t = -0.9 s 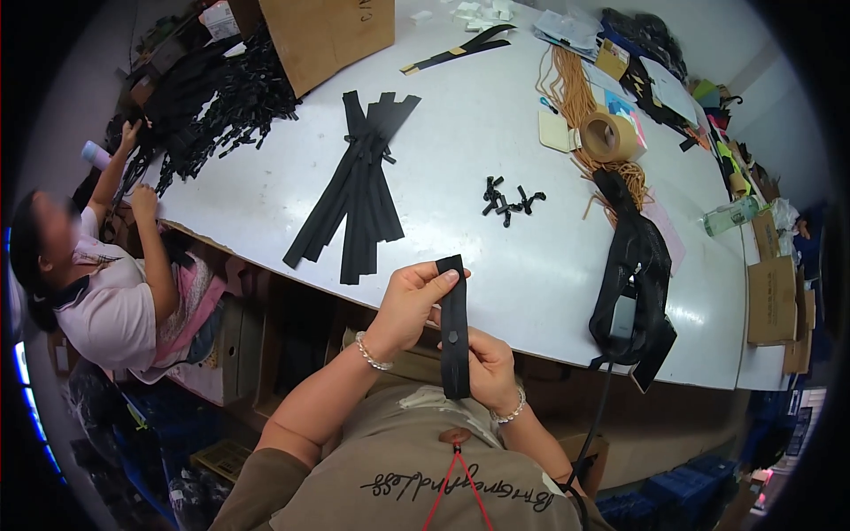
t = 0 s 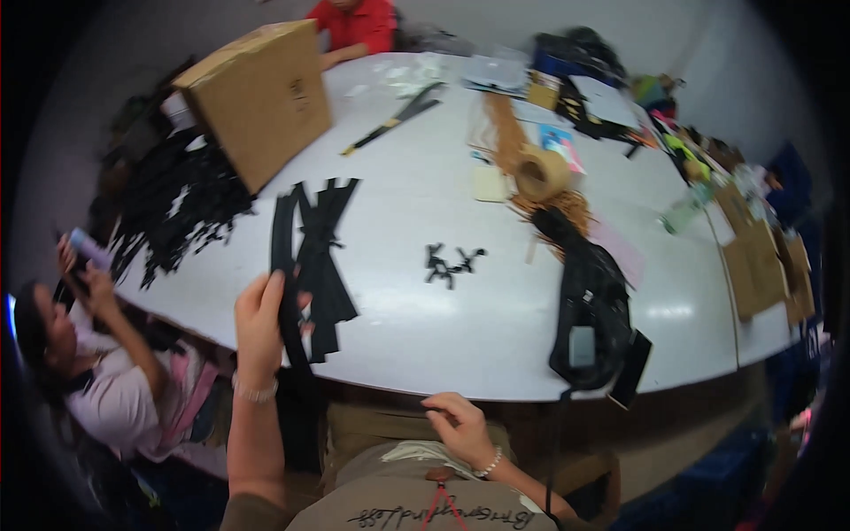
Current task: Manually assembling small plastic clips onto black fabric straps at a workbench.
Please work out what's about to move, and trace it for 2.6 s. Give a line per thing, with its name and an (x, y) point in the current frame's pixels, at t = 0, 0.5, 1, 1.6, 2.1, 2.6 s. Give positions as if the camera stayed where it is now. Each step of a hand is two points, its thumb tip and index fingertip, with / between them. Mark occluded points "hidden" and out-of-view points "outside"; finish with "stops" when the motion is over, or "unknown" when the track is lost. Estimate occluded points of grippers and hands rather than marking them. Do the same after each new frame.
black fabric zipper strap: (284, 281) (311, 268) stops
left hand: (279, 275)/(297, 281) (295, 323)/(293, 315) (153, 286)/(152, 279) (149, 243)/(137, 264) (148, 251)/(152, 257) (118, 225)/(118, 222)
right hand: (434, 414)/(431, 403) (472, 382)/(469, 379) (468, 361)/(465, 357) (474, 371)/(471, 364) stops

